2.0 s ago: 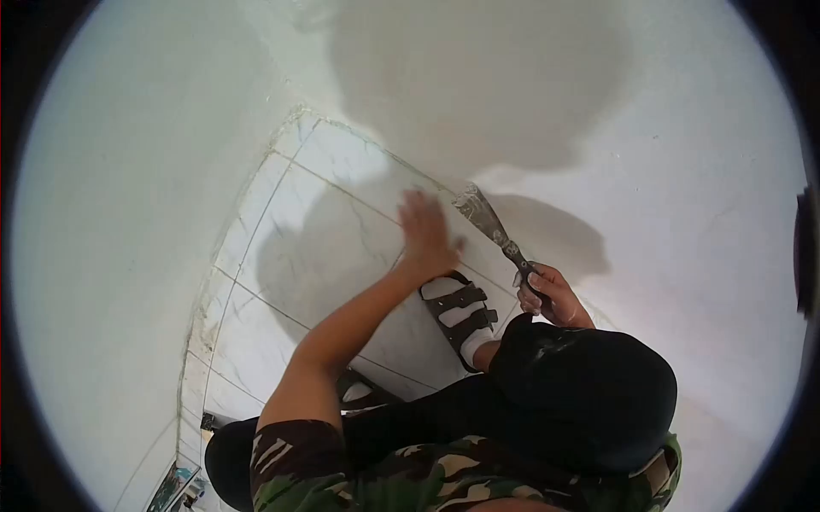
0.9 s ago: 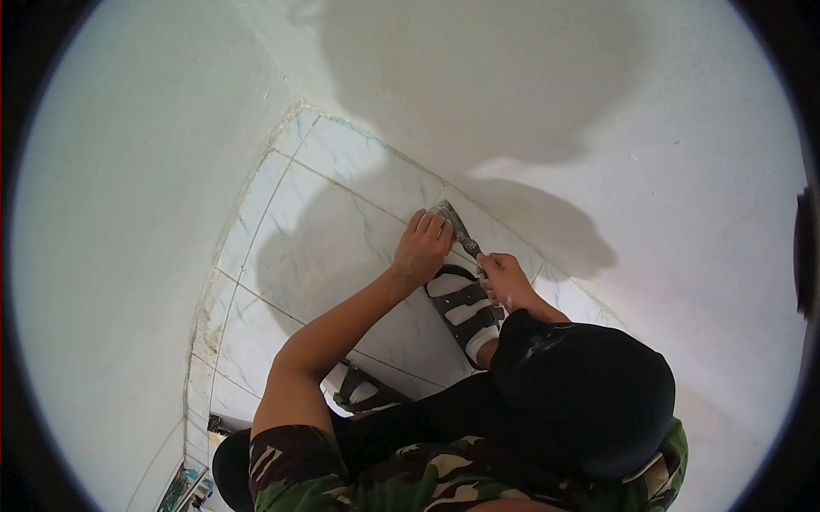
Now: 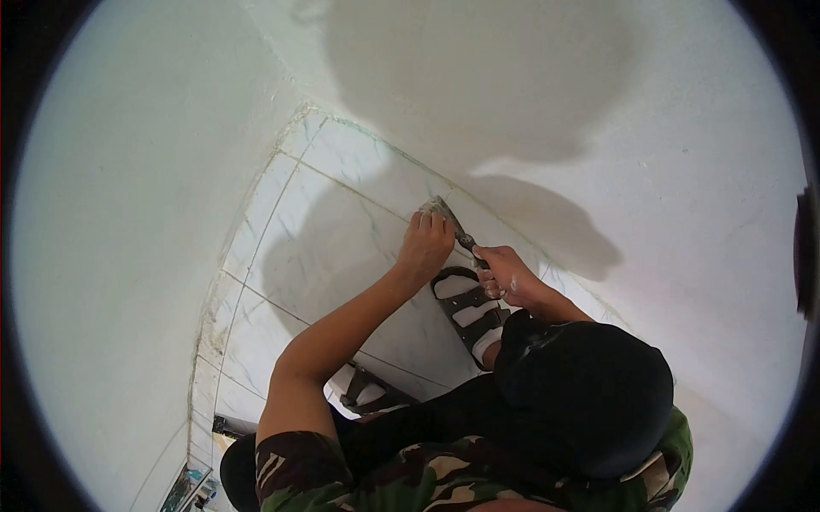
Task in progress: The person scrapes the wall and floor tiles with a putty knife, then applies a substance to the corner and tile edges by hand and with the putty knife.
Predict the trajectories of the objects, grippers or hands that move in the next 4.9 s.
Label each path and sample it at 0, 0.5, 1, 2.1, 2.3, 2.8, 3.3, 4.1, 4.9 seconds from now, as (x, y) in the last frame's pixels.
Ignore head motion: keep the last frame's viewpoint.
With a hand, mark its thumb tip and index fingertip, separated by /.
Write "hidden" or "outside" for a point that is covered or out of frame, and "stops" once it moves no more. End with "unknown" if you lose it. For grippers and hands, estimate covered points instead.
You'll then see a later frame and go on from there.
metal putty knife with black handle: (464, 238) (462, 236) (465, 225) (453, 201) (461, 209) (454, 202) (467, 210) (426, 185) (440, 188)
left hand: (440, 237)/(442, 225) (437, 235)/(439, 227) (446, 228)/(445, 211) (441, 205)/(437, 196) (446, 213)/(442, 204) (438, 202)/(432, 189) (447, 211)/(443, 201) (407, 190)/(407, 175) (420, 191)/(417, 180)
right hand: (476, 247)/(479, 264) (474, 244)/(478, 261) (479, 232)/(484, 250) (464, 201)/(472, 220) (471, 213)/(478, 232) (462, 201)/(470, 220) (477, 209)/(483, 229) (441, 185)/(441, 205) (457, 188)/(460, 205)

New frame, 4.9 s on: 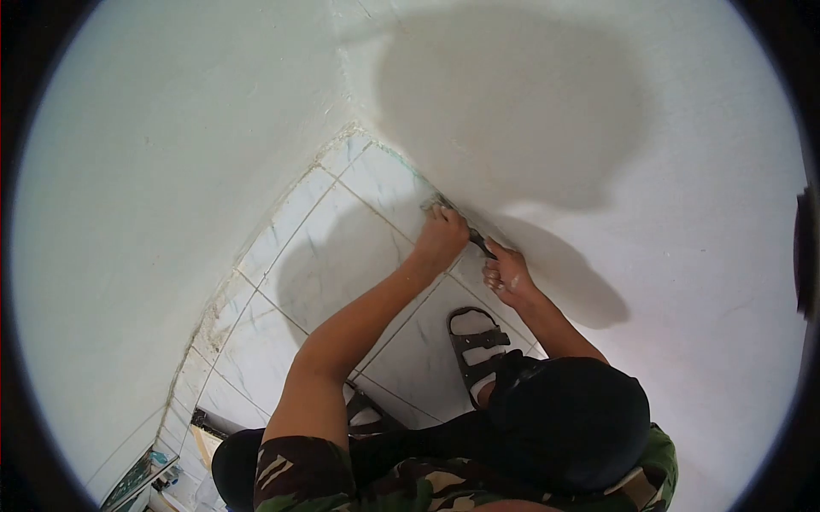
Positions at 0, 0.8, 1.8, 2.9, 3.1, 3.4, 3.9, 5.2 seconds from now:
metal putty knife with black handle: (471, 234) (476, 241) (449, 222) (450, 223) (470, 250) (505, 281) (513, 283) (422, 195)
left hand: (451, 233)/(450, 223) (455, 239)/(453, 229) (429, 219)/(430, 205) (431, 225)/(427, 209) (411, 192)/(395, 172) (464, 276)/(467, 236) (405, 185)/(372, 158) (409, 197)/(407, 183)
right hand: (489, 238)/(489, 254) (493, 242)/(492, 261) (463, 222)/(465, 243) (461, 226)/(461, 244) (494, 259)/(493, 276) (530, 291)/(533, 311) (537, 294)/(530, 316) (436, 200)/(437, 216)

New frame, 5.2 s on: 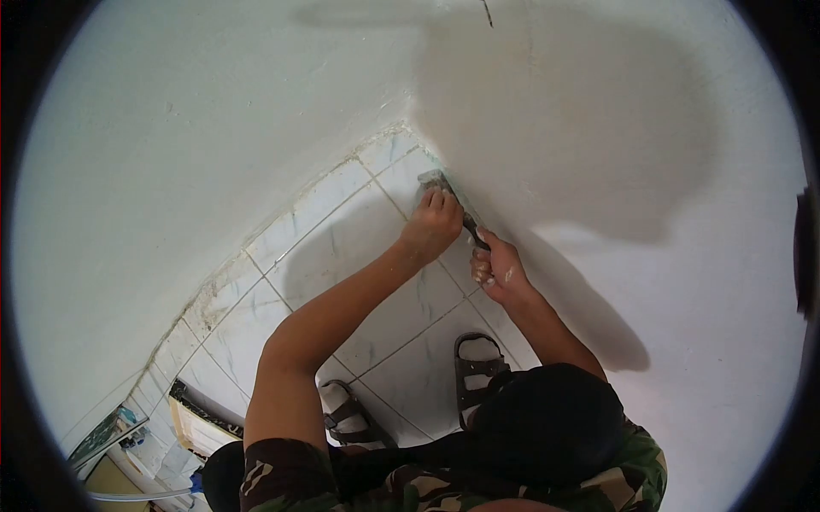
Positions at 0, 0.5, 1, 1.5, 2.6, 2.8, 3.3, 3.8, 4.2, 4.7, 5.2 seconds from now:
metal putty knife with black handle: (465, 219) (457, 208) (462, 213) (480, 232) (463, 209) (451, 202) (518, 300) (524, 321) (494, 317) (466, 296) (434, 257)
left hand: (450, 217)/(451, 202) (440, 210)/(441, 193) (440, 209)/(441, 194) (458, 228)/(457, 215) (436, 204)/(440, 190) (429, 208)/(428, 191) (456, 295)/(477, 256) (458, 291)/(462, 272) (452, 292)/(450, 284) (472, 266)/(471, 257) (420, 260)/(432, 238)
right hand: (479, 228)/(476, 244) (470, 212)/(464, 229) (475, 213)/(472, 233) (492, 234)/(491, 252) (475, 210)/(471, 230) (467, 207)/(462, 228) (541, 317)/(538, 335) (541, 339)/(530, 351) (505, 337)/(501, 344) (462, 304)/(467, 307) (443, 270)/(438, 277)

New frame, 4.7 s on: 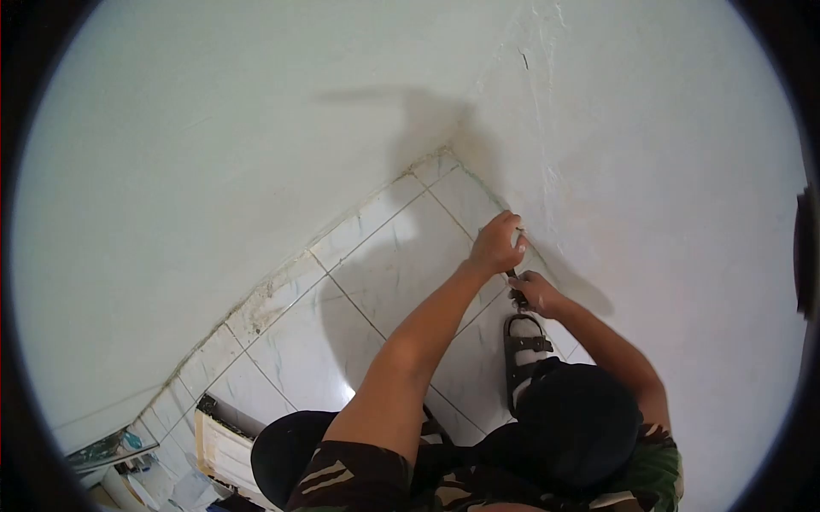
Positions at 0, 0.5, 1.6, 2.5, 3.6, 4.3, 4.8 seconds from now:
metal putty knife with black handle: (511, 274) (488, 237) (455, 193) (453, 187) (460, 185) (464, 179) (469, 173)
left hand: (521, 234)/(519, 227) (476, 242)/(485, 223) (445, 207)/(445, 197) (443, 200)/(442, 189) (450, 201)/(449, 185) (454, 193)/(453, 178) (458, 184)/(456, 170)
right hand: (510, 278)/(512, 285) (495, 247)/(492, 254) (459, 200)/(464, 207) (455, 196)/(463, 202) (462, 194)/(470, 195) (469, 181)/(478, 187) (471, 172)/(480, 178)

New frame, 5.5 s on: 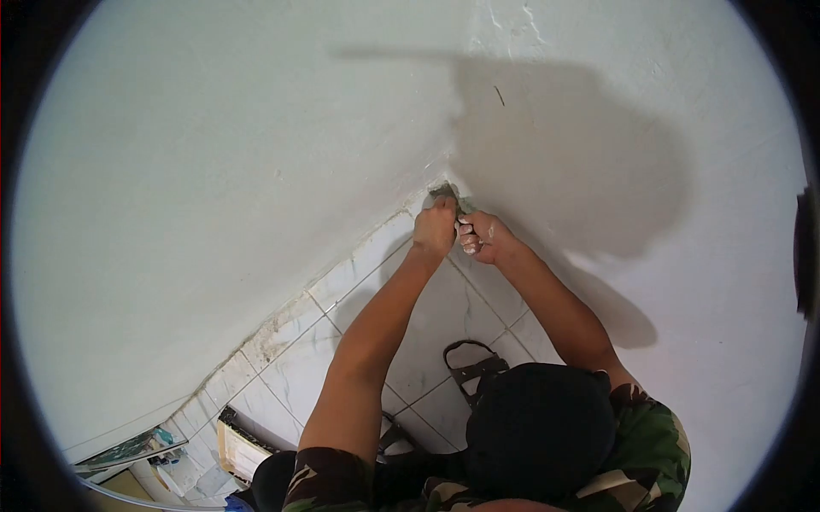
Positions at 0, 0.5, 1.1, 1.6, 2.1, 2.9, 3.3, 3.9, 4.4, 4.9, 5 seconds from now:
metal putty knife with black handle: (456, 211) (464, 219) (470, 221) (473, 221) (477, 221) (472, 217) (476, 217) (474, 216) (467, 210) stops
left hand: (446, 223)/(447, 208) (448, 235)/(450, 217) (465, 230)/(463, 211) (471, 227)/(464, 219) (472, 232)/(464, 222) (467, 228)/(462, 215) (469, 230)/(464, 217) (468, 227)/(462, 213) (462, 221)/(456, 207) stops
right hand: (458, 216)/(466, 223) (472, 226)/(474, 241) (477, 241)/(478, 228) (475, 228)/(478, 225) (479, 228)/(480, 224) (477, 225)/(480, 225) (476, 223)/(478, 224) (477, 225)/(479, 225) (473, 215)/(475, 216) stops

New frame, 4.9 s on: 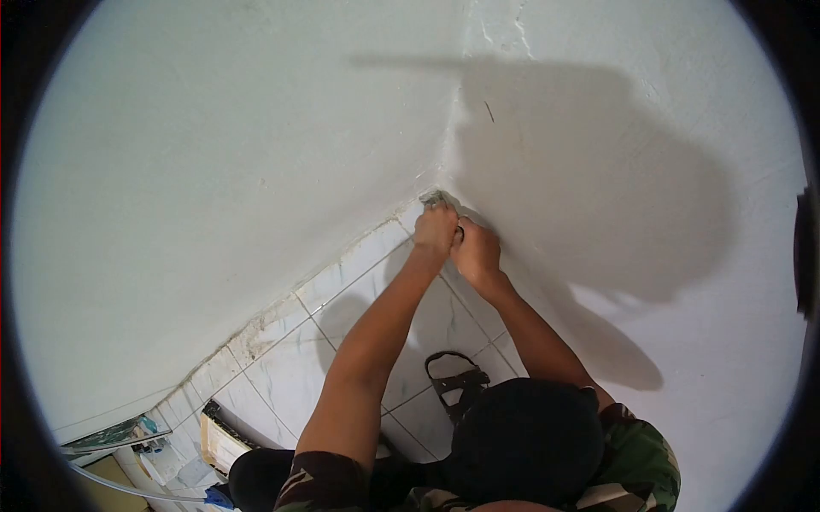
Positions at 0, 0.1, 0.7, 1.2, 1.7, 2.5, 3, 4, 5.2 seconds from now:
metal putty knife with black handle: (455, 224) (458, 225) (461, 227) (460, 228) (457, 228) (447, 220) (431, 220) (416, 238) (387, 250)
left hand: (451, 232)/(446, 220) (453, 234)/(447, 221) (453, 238)/(449, 226) (453, 238)/(448, 223) (450, 241)/(447, 227) (443, 239)/(442, 225) (434, 238)/(431, 223) (420, 259)/(417, 244) (388, 266)/(385, 254)
right hand: (461, 236)/(462, 233) (461, 233)/(462, 230) (465, 239)/(465, 237) (462, 237)/(463, 238) (454, 240)/(456, 232) (450, 236)/(452, 235) (441, 243)/(442, 245) (426, 262)/(427, 260) (390, 277)/(396, 274)

